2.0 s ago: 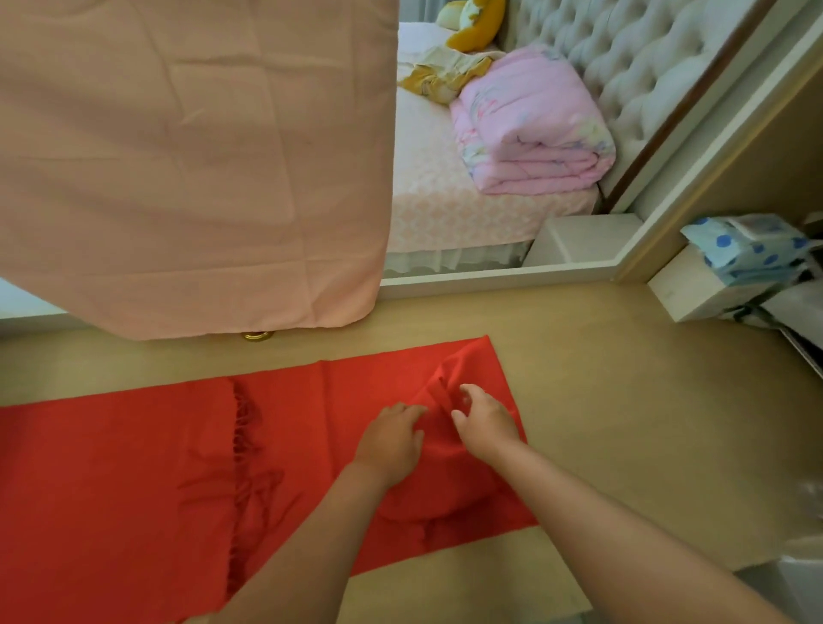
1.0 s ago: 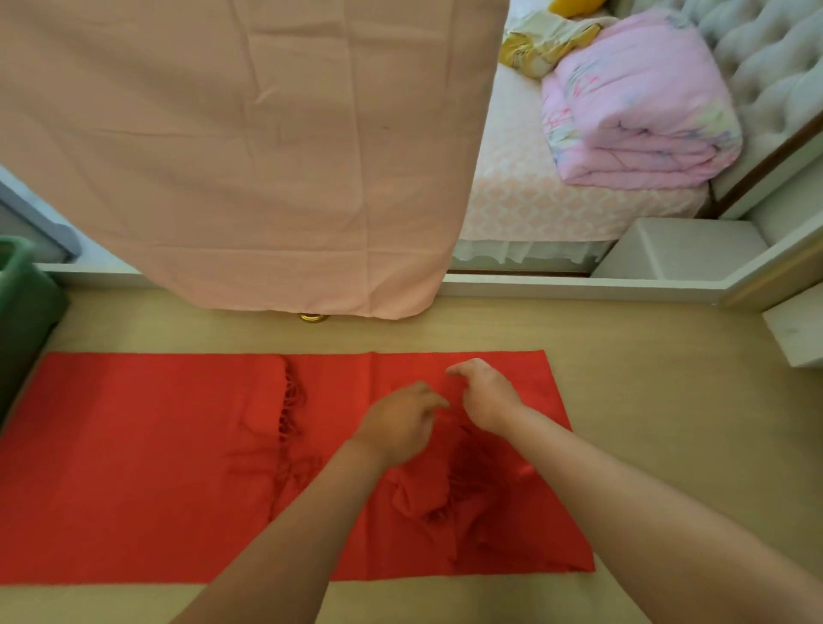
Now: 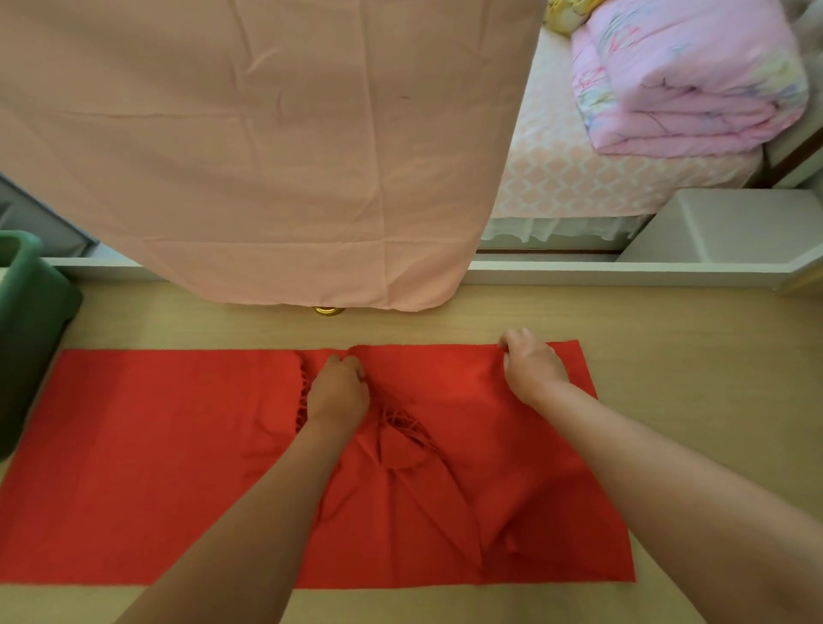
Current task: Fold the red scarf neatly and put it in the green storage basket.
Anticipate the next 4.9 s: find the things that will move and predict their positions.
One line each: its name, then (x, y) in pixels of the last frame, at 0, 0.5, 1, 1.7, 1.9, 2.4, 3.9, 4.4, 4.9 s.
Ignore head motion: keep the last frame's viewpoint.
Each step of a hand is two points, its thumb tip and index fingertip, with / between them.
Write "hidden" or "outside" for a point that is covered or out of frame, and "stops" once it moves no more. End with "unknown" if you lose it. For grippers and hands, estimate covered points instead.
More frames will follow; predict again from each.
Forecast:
red fringed scarf: (289, 444) (310, 459) (277, 456) (269, 482) (270, 489) (293, 497) (327, 494) (342, 507) (327, 475)
left hand: (365, 384)/(360, 374) (422, 447)/(445, 429) (336, 518)/(338, 499) (354, 529)/(371, 508) (351, 538)/(349, 531) (333, 584)/(349, 578) (582, 562)/(591, 556) (562, 551)/(578, 507) (466, 435)/(475, 391)
right hand: (510, 348)/(504, 348) (483, 411)/(471, 404) (428, 537)/(440, 464) (501, 564)/(485, 518) (502, 558)/(502, 514) (579, 584)/(555, 576) (620, 558)/(609, 540) (608, 548)/(629, 560) (550, 432)/(563, 390)

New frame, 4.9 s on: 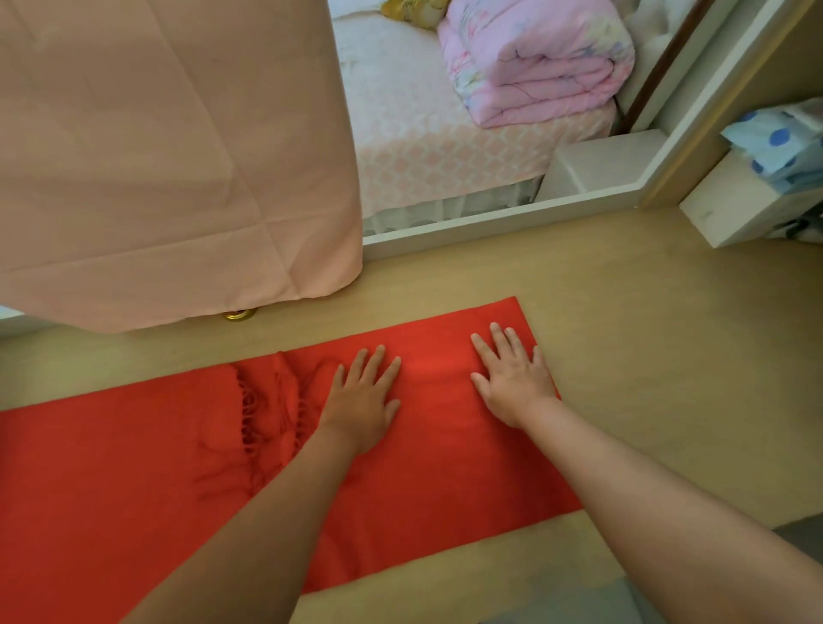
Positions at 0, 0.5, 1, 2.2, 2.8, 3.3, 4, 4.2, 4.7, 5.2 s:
red fringed scarf: (264, 470) (271, 456) (278, 457) (198, 491) (136, 482) (203, 492) (345, 453) (349, 455) (363, 445) (351, 450)
left hand: (398, 396)/(398, 353) (267, 382)/(281, 357) (303, 463)/(311, 430) outside outside outside (271, 514)/(274, 507) (245, 486)/(260, 474) (197, 541)/(207, 484) (183, 573)/(188, 510)
right hand: (473, 372)/(477, 332) (373, 381)/(362, 346) (332, 437)/(318, 397) (25, 525)/(15, 513) outside (9, 431)/(24, 424) (303, 397)/(275, 375) (273, 425)/(261, 391) (288, 486)/(306, 433) (314, 515)/(302, 496)

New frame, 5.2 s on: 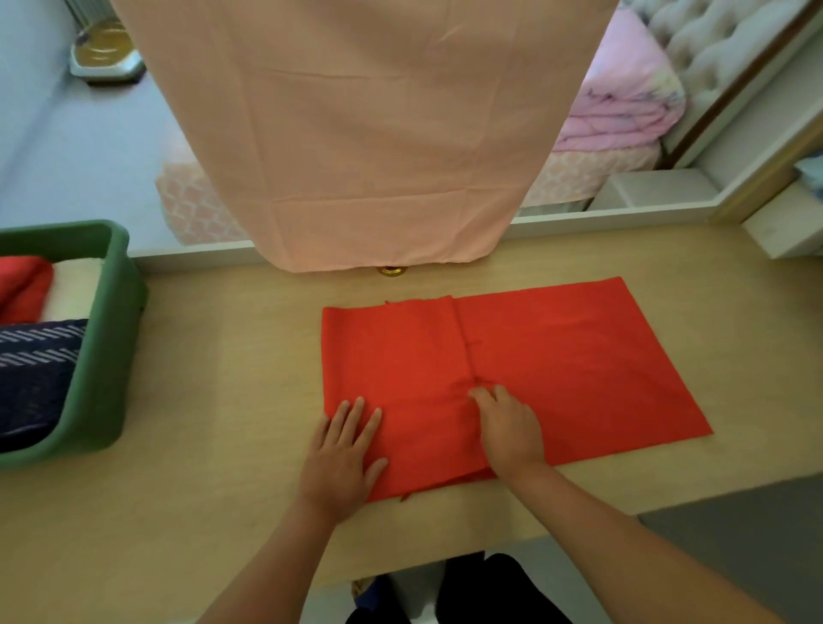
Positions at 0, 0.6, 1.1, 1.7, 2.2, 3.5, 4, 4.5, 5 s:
red fringed scarf: (508, 380) (505, 378) (501, 375) (489, 371) (489, 371) (449, 378) (421, 385) (408, 396) (394, 399)
left hand: (384, 460)/(375, 416) (379, 352)/(373, 331) (380, 373)/(373, 340) (453, 355)/(447, 329) (635, 333)/(650, 323) (459, 295)/(476, 290) (330, 347)/(350, 336) (349, 389)/(357, 368) (363, 428)/(353, 395)
right hand: (486, 425)/(474, 411) (454, 346)/(451, 323) (433, 374)/(430, 342) (501, 394)/(500, 364) (686, 377)/(666, 363) (512, 371)/(501, 364) (384, 417)/(372, 412) (405, 399)/(391, 388) (440, 405)/(432, 371)

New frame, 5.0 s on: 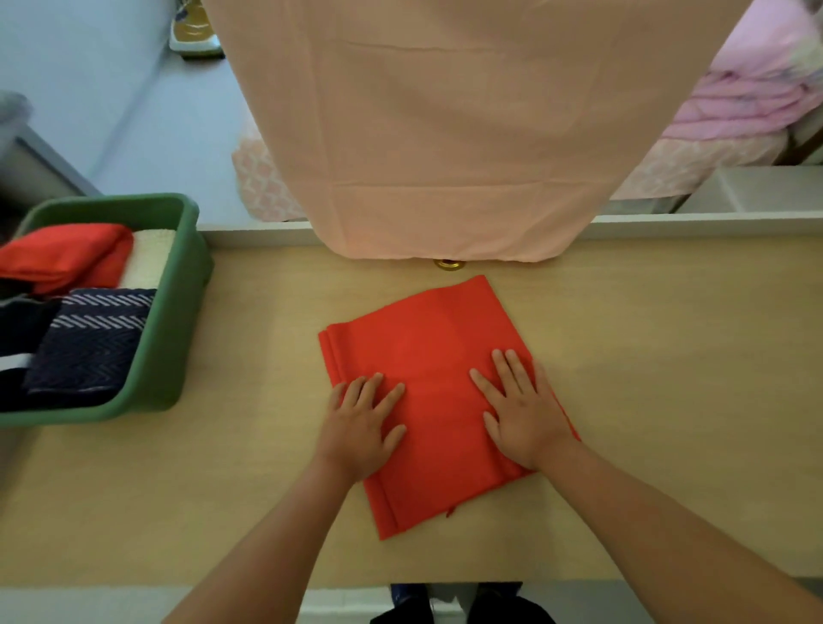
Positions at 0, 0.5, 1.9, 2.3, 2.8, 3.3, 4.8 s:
red fringed scarf: (437, 399) (447, 412) (449, 420) (451, 420) (456, 406) (455, 401) (468, 413)
left hand: (403, 429)/(396, 392) (424, 434)/(404, 415) (459, 536)/(446, 496) (450, 566)/(450, 500) (420, 447)/(409, 434) (423, 508)/(416, 451) (450, 437)/(450, 388)
right hand: (487, 417)/(482, 377) (489, 423)/(481, 379) (512, 545)/(485, 483) (521, 515)/(507, 496) (529, 436)/(536, 423) (525, 479)/(496, 431) (505, 415)/(505, 372)

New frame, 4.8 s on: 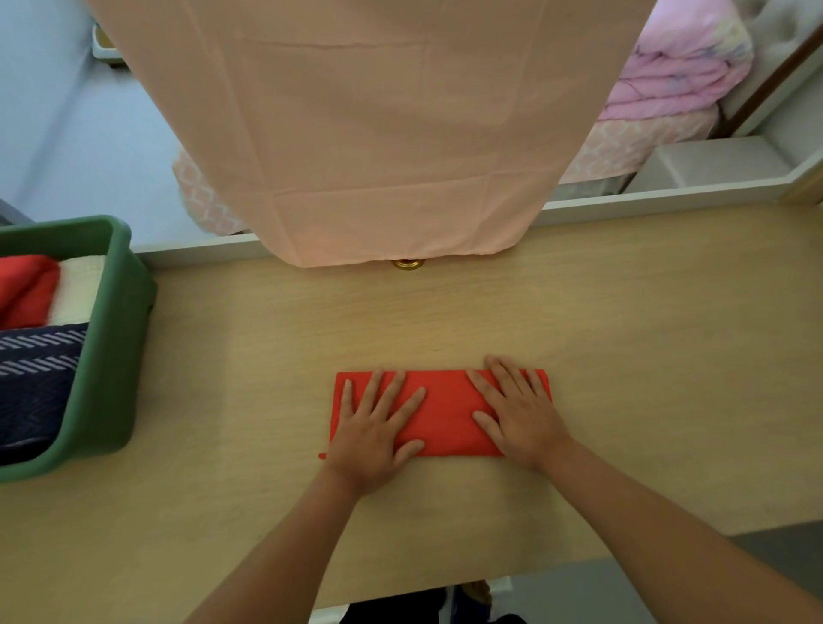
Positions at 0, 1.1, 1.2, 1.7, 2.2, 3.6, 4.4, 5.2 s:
red fringed scarf: (441, 412) (417, 410) (419, 412) (393, 420) (377, 411) (371, 398) (353, 412) (251, 408)
left hand: (423, 441)/(418, 390) (442, 484)/(457, 440) (444, 487)/(457, 443) (405, 463)/(403, 456) (363, 429)/(358, 405) (343, 395)/(340, 360) (336, 410)/(323, 376) (237, 398)/(239, 361)
right hand: (475, 411)/(472, 368) (474, 539)/(466, 430) (486, 532)/(471, 437) (432, 449)/(429, 428) (401, 414)/(397, 376) (372, 364)/(387, 333) (370, 412)/(354, 375) (264, 399)/(262, 354)

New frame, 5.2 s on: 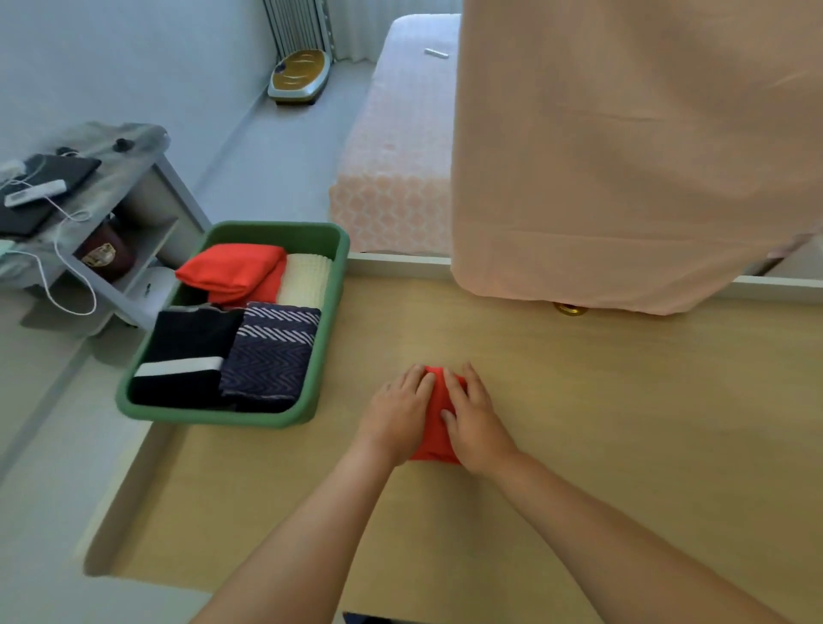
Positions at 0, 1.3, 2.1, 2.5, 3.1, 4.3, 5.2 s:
red fringed scarf: (435, 414) (413, 382) (429, 386) (349, 283) (283, 261) (281, 269) (266, 261)
left hand: (430, 402)/(431, 368) (407, 375)/(388, 367) (418, 404)/(432, 361) (289, 290)/(302, 263) (256, 286)/(248, 252) (278, 284)/(278, 243) (247, 265)/(254, 236)
right hand: (446, 408)/(448, 367) (413, 431)/(409, 361) (426, 411)/(424, 354) (350, 311)/(352, 261) (294, 292)/(259, 241) (281, 266)/(284, 236) (264, 264)/(285, 234)

